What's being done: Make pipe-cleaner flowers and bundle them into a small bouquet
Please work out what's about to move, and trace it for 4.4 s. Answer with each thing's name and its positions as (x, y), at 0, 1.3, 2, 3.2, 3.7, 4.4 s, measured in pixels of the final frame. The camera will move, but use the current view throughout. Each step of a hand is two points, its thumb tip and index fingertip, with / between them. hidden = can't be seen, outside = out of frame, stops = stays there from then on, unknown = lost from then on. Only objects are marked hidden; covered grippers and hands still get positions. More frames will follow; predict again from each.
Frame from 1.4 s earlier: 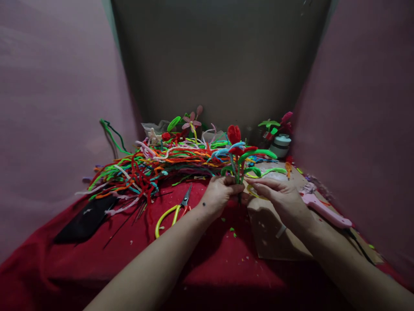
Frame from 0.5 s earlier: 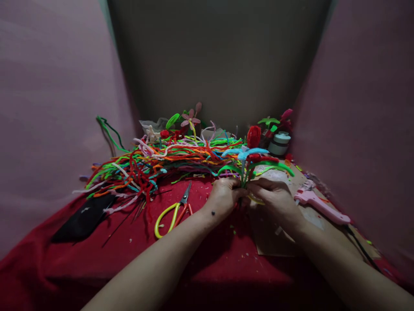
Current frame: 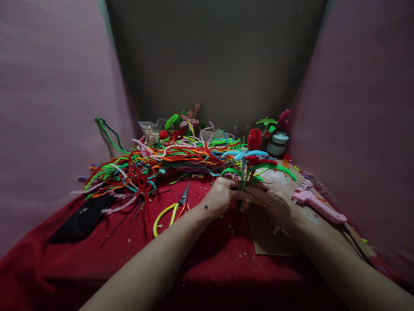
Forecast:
pipe-cleaner bouquet with red and blue flowers and green leaves: (249, 163) (268, 162) (259, 157) (266, 158) (268, 163) (270, 163)
left hand: (254, 196)/(250, 201) (249, 182)/(241, 195) (248, 176)/(240, 190) (253, 182)/(249, 195) (253, 185)/(251, 199) (258, 187)/(254, 192)
right hand: (246, 188)/(240, 193) (251, 183)/(243, 184) (247, 188)/(242, 183) (252, 183)/(249, 180) (252, 185)/(249, 184) (254, 186)/(251, 185)

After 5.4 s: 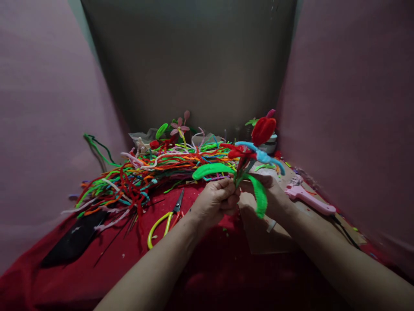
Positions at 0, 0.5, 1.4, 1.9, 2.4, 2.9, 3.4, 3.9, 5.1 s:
pipe-cleaner bouquet with red and blue flowers and green leaves: (247, 162) (253, 163) (228, 150) (232, 152) (235, 156) (236, 157) (233, 155) (237, 158) (227, 154)
left hand: (240, 185)/(236, 194) (241, 188)/(241, 204) (228, 175)/(224, 183) (231, 185)/(230, 195) (238, 179)/(236, 188) (231, 179)/(225, 191) (230, 176)/(227, 185) (234, 183)/(233, 192) (231, 174)/(221, 188)
right hand: (241, 184)/(239, 183) (240, 186)/(237, 185) (230, 173)/(224, 174) (231, 181)/(223, 176) (230, 174)/(226, 180) (228, 180)/(224, 178) (231, 173)/(225, 180) (232, 179)/(226, 184) (223, 176)/(219, 180)

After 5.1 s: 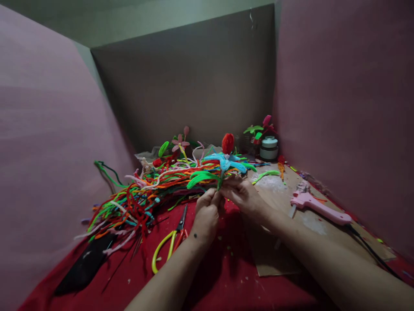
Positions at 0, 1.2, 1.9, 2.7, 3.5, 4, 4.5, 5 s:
pipe-cleaner bouquet with red and blue flowers and green leaves: (224, 168) (228, 169) (224, 172) (222, 170) (230, 173) (222, 178) stops
left hand: (228, 190)/(221, 204) (224, 197)/(228, 198) (220, 200)/(221, 203) (225, 190)/(224, 197) (228, 193)/(225, 191) (224, 192)/(219, 187) unknown

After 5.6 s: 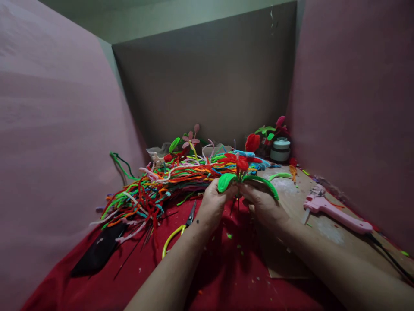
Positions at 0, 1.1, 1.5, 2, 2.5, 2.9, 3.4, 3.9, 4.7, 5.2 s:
pipe-cleaner bouquet with red and blue flowers and green leaves: (243, 169) (243, 168) (244, 167) (247, 167) (247, 168) (237, 164) (238, 163) (239, 163) (235, 165) (239, 163)
left hand: (239, 187)/(235, 184) (240, 188)/(236, 192) (241, 192)/(238, 196) (243, 196)/(240, 201) (238, 191)/(238, 198) (240, 188)/(236, 193) (238, 189)/(237, 194) (240, 192)/(243, 199) (236, 188)/(234, 197) (240, 192)/(239, 197)
right hand: (239, 185)/(236, 185) (235, 186)/(237, 192) (240, 188)/(240, 191) (240, 184)/(240, 193) (236, 185)/(233, 190) (233, 187)/(228, 190) (238, 186)/(239, 190) (240, 188)/(238, 194) (232, 186)/(229, 187) (239, 188)/(235, 190)

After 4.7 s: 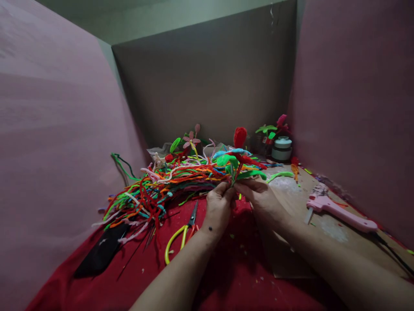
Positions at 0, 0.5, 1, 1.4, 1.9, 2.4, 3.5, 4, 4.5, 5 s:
pipe-cleaner bouquet with red and blue flowers and green leaves: (237, 164) (241, 163) (239, 164) (244, 166) (243, 166) (245, 165) (243, 163) (247, 165) stops
right hand: (234, 185)/(231, 186) (242, 187)/(238, 190) (241, 181)/(238, 192) (241, 183)/(236, 183) (237, 182)/(233, 188) (237, 187)/(233, 191) (237, 184)/(236, 190) (239, 183)/(236, 191) (241, 183)/(237, 184) (239, 181)/(236, 191)

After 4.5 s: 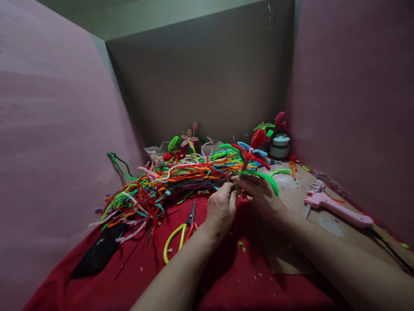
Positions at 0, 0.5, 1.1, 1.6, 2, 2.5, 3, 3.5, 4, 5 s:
pipe-cleaner bouquet with red and blue flowers and green leaves: (247, 162) (247, 161) (246, 162) (246, 162) (264, 152) (256, 155) (255, 156) (245, 155) (247, 158) (239, 159)
left hand: (239, 191)/(241, 193) (240, 185)/(238, 194) (239, 189)/(240, 187) (248, 195)/(248, 202) outside (243, 186)/(245, 189) (246, 181)/(247, 189) (244, 181)/(240, 192) (242, 184)/(245, 201) (238, 183)/(239, 191)
right hand: (239, 180)/(235, 182) (237, 179)/(234, 189) (238, 182)/(233, 190) (241, 183)/(237, 191) (250, 168)/(245, 176) (244, 174)/(238, 183) (241, 176)/(234, 178) (240, 183)/(231, 181) (241, 183)/(233, 181) (239, 183)/(236, 184)

